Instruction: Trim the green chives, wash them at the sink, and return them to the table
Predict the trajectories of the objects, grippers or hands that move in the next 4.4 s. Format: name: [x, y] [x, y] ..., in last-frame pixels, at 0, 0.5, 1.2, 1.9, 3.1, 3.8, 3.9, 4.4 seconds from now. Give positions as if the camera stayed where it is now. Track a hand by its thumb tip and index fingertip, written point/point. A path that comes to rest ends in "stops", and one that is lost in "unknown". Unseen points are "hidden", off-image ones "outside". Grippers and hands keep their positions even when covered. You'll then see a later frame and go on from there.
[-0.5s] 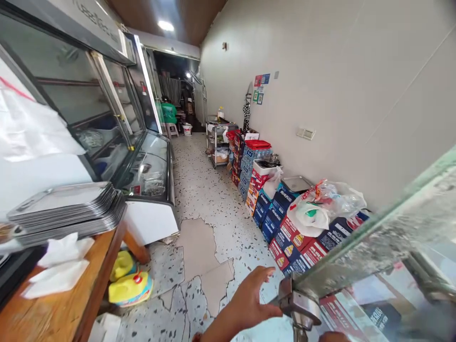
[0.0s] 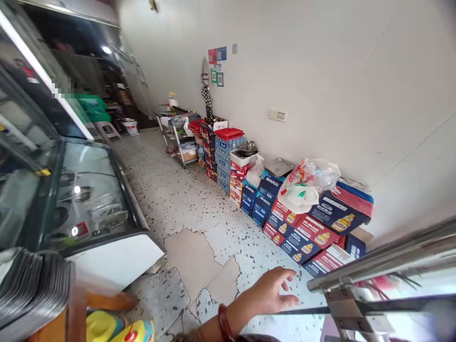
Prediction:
stack of steel trays: [28, 288] [28, 288] [28, 288] [28, 288] [69, 289] [56, 323] [52, 331] outside
left hand: [300, 314]/[298, 278] [227, 257]/[235, 248] [197, 209]/[198, 207] [119, 259]/[121, 265] outside/[21, 281] outside/[16, 308] outside/[10, 313] outside

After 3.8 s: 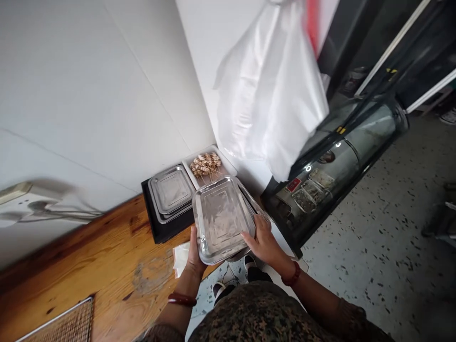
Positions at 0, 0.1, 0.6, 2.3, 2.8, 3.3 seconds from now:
stack of steel trays: [222, 219] [220, 220] [218, 218] [213, 234] [215, 253] [213, 253]
single rectangular steel tray: hidden hidden hidden [251, 209] [236, 215] [243, 207]
right hand: [244, 233]/[250, 215] [243, 234]/[250, 214] [245, 226]/[248, 212] [248, 257]/[246, 229] [252, 221]/[251, 217] [265, 204]/[265, 205]

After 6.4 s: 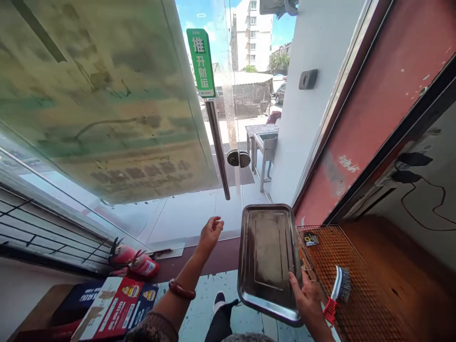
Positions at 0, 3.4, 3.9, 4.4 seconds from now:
single rectangular steel tray: [269, 261] hidden [250, 128] [252, 123]

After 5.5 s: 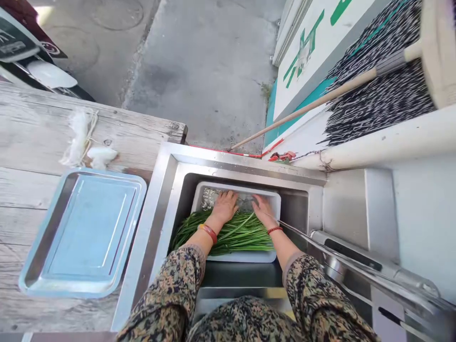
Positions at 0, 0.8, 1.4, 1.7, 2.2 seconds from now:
bunch of green chives: [224, 234] [222, 243] [211, 223] [216, 225] [219, 226]
left hand: [237, 207]/[237, 196] [232, 226]/[233, 217] [224, 215]/[233, 208] stops

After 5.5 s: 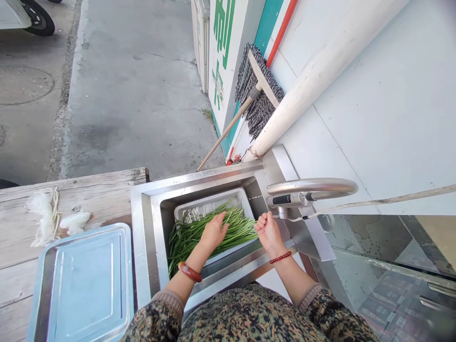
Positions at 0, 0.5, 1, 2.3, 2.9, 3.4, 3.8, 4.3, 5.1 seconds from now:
bunch of green chives: [212, 236] hidden hidden [220, 245] [221, 244] [211, 236] [209, 233] [210, 234] [215, 243]
right hand: [267, 208]/[265, 220] [267, 209]/[266, 221] [254, 215]/[250, 223] [228, 224]/[224, 220] [232, 220]/[227, 215] [243, 212]/[241, 212] [235, 201]/[228, 206] [229, 204]/[224, 205] [223, 232]/[219, 215]

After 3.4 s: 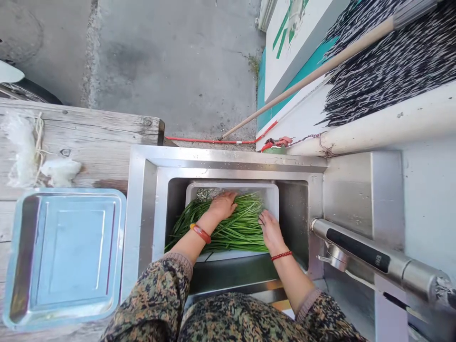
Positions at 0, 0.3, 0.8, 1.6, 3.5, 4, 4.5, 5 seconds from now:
bunch of green chives: [221, 224] [220, 221] [221, 221] [223, 233] hidden hidden [212, 226] [210, 207]
left hand: [234, 204]/[234, 194] [246, 223]/[243, 210] [239, 216]/[238, 202] [234, 246]/[239, 229] unknown
right hand: [266, 211]/[263, 207] [261, 194]/[250, 195] [252, 195]/[245, 192] [235, 224]/[235, 201] unknown

